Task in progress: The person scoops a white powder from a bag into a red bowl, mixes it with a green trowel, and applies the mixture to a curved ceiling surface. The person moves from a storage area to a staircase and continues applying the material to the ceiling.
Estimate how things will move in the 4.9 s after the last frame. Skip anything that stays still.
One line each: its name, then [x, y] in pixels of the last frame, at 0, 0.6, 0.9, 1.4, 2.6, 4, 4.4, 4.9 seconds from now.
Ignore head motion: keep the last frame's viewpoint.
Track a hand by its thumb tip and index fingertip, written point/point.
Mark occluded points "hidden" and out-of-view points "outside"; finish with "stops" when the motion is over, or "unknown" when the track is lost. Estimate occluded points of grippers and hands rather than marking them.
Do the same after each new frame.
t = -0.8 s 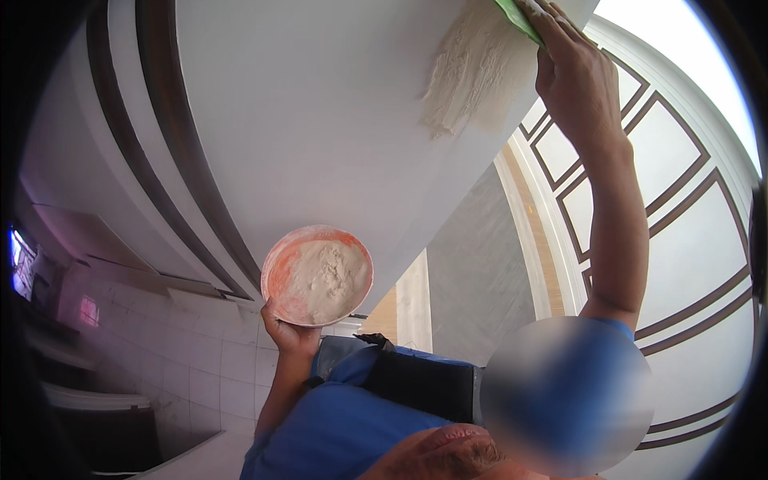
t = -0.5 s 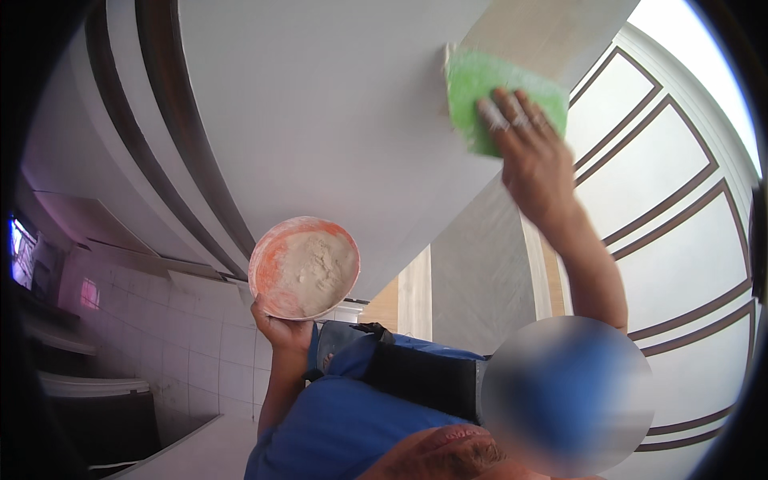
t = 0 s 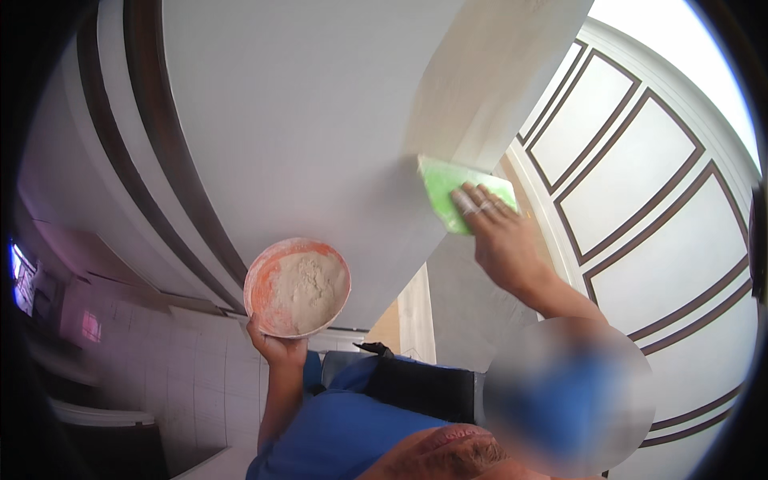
green plastic trowel: [463, 194] [496, 66] [507, 5] [550, 63] hidden hidden hidden hidden
left hand: [255, 313]/[268, 284] [256, 313]/[273, 284] [255, 316]/[270, 287] [256, 311]/[270, 283] [258, 316]/[272, 287] [254, 320]/[270, 287] [258, 320]/[272, 286] [265, 329]/[274, 295]

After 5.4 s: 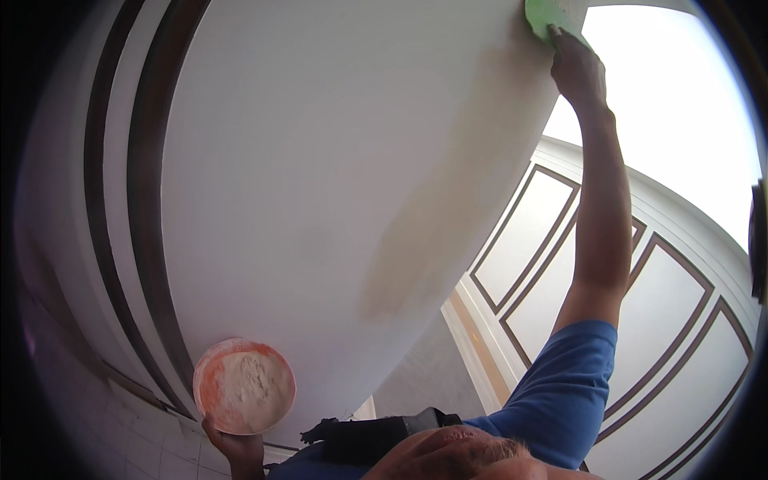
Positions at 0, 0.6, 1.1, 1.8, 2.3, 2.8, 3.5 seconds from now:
green plastic trowel: [551, 20] [529, 46] [525, 93] [564, 19] [550, 23] [535, 28] [557, 22]
left hand: [207, 414]/[221, 385] [197, 397]/[217, 370] [200, 395]/[218, 369] [206, 402]/[218, 374] [252, 417]/[212, 402] [210, 404]/[223, 379] [206, 403]/[219, 378]
right hand: [564, 45]/[555, 26] [557, 65]/[554, 59] [543, 92]/[537, 93] [576, 8]/[571, 2] outside [547, 35]/[548, 28] [567, 5]/outside

